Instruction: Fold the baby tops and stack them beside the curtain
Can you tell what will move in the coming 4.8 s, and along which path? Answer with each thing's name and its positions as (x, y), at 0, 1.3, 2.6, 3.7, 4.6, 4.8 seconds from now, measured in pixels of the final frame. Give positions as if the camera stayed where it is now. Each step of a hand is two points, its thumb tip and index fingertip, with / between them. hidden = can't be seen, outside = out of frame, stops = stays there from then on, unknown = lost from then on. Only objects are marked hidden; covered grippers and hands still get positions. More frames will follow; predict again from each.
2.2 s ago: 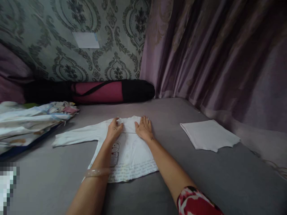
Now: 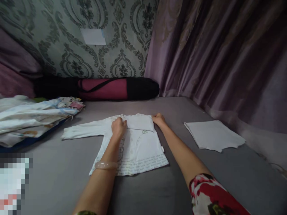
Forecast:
white baby top with bear print: (132, 143) (127, 142) (129, 139) (126, 145) (130, 143) (130, 143)
left hand: (124, 121)/(122, 120) (94, 128)/(93, 128) (67, 127)/(62, 128) (104, 112)/(106, 112) (111, 136)/(113, 120) (110, 136)/(111, 120)
right hand: (152, 117)/(153, 118) (129, 125)/(132, 117) (94, 130)/(98, 121) (126, 113)/(120, 117) (138, 121)/(134, 113) (140, 118)/(136, 114)

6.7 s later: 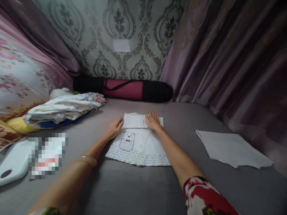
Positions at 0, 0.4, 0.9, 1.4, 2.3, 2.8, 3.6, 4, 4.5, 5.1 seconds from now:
left hand: (123, 123)/(123, 118) (123, 123)/(124, 119) (124, 126)/(125, 122) (121, 125)/(121, 117) (125, 126)/(126, 122) (127, 127)/(127, 119) (133, 168)/(141, 160) (112, 145)/(110, 143) (117, 146)/(114, 145) (113, 145)/(121, 144)
right hand: (146, 116)/(150, 113) (141, 117)/(144, 112) (131, 119)/(133, 114) (121, 120)/(122, 114) (145, 118)/(148, 114) (156, 138)/(156, 128) (169, 185)/(158, 173) (175, 156)/(176, 163) (170, 155)/(169, 155) (174, 158)/(159, 153)

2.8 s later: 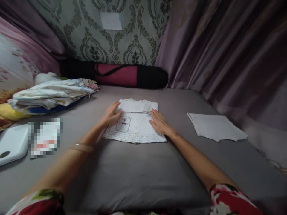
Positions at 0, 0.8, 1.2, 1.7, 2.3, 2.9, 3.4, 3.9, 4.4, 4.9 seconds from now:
white baby top with bear print: (136, 121) (136, 121) (136, 121) (138, 122) (137, 122) (139, 114) (139, 107) stops
left hand: (123, 112)/(122, 104) (129, 145)/(136, 138) (108, 127)/(106, 126) (114, 127)/(111, 128) (109, 128)/(117, 126) (117, 112)/(120, 112) (123, 98)/(123, 101) (131, 102)/(130, 98) (137, 107)/(136, 102) (137, 105)/(137, 100)
right hand: (151, 120)/(151, 112) (161, 155)/(152, 147) (167, 133)/(168, 140) (163, 134)/(162, 134) (166, 136)/(153, 132) (162, 120)/(155, 117) (157, 102)/(156, 102) (150, 103)/(149, 97) (138, 107)/(137, 102) (140, 105)/(139, 100)

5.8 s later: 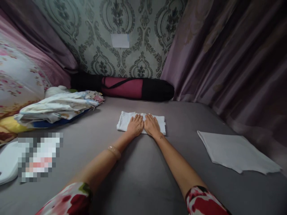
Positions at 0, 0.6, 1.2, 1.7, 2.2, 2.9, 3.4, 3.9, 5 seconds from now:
left hand: (143, 122)/(142, 116) (140, 120)/(140, 115) (134, 119)/(132, 114) (130, 119)/(127, 114) (126, 119)/(124, 114) (140, 121)/(141, 116) (140, 120)/(141, 116) (144, 122)/(142, 117) (128, 115)/(129, 114)
right hand: (146, 120)/(145, 115) (143, 121)/(142, 115) (149, 121)/(150, 115) (154, 122)/(156, 116) (158, 123)/(161, 117) (144, 122)/(143, 117) (141, 122)/(141, 116) (148, 121)/(149, 115) (159, 119)/(157, 117)

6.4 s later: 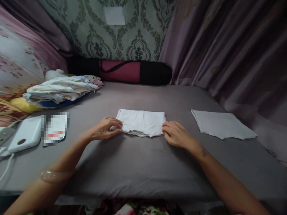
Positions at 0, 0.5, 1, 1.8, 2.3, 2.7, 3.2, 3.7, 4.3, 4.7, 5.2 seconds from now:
left hand: (121, 130)/(122, 130) (140, 133)/(141, 113) (140, 133)/(140, 113) (124, 113)/(126, 109) (134, 118)/(134, 112) (137, 122)/(136, 113) (133, 121)/(131, 112) (128, 121)/(126, 111) (132, 131)/(132, 115) (132, 130)/(130, 115) (139, 134)/(141, 115)
right hand: (167, 132)/(162, 133) (142, 123)/(142, 113) (141, 123)/(141, 113) (128, 122)/(130, 113) (145, 120)/(145, 111) (144, 122)/(144, 113) (149, 121)/(151, 113) (157, 121)/(159, 113) (145, 132)/(150, 117) (148, 128)/(150, 116) (142, 128)/(142, 116)

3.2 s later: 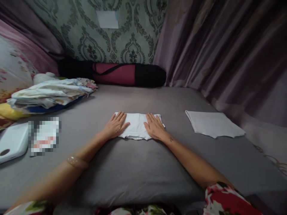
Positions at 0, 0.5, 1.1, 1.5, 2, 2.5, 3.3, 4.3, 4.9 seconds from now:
white baby top with bear print: (136, 125) (136, 125) (136, 125) (136, 125) (136, 125) (138, 126) (136, 126) (208, 122) (224, 123)
left hand: (129, 123)/(127, 115) (123, 124)/(121, 114) (128, 134)/(127, 118) (128, 133)/(126, 118) (135, 137)/(137, 117) (124, 122)/(122, 114) (119, 124)/(114, 126) (190, 111)/(186, 112) (209, 117)/(205, 117)
right hand: (145, 123)/(146, 115) (152, 123)/(155, 115) (141, 134)/(146, 119) (144, 130)/(145, 118) (138, 131)/(138, 118) (155, 119)/(152, 114) (157, 125)/(161, 130) (229, 122)/(230, 123) (250, 122)/(247, 121)

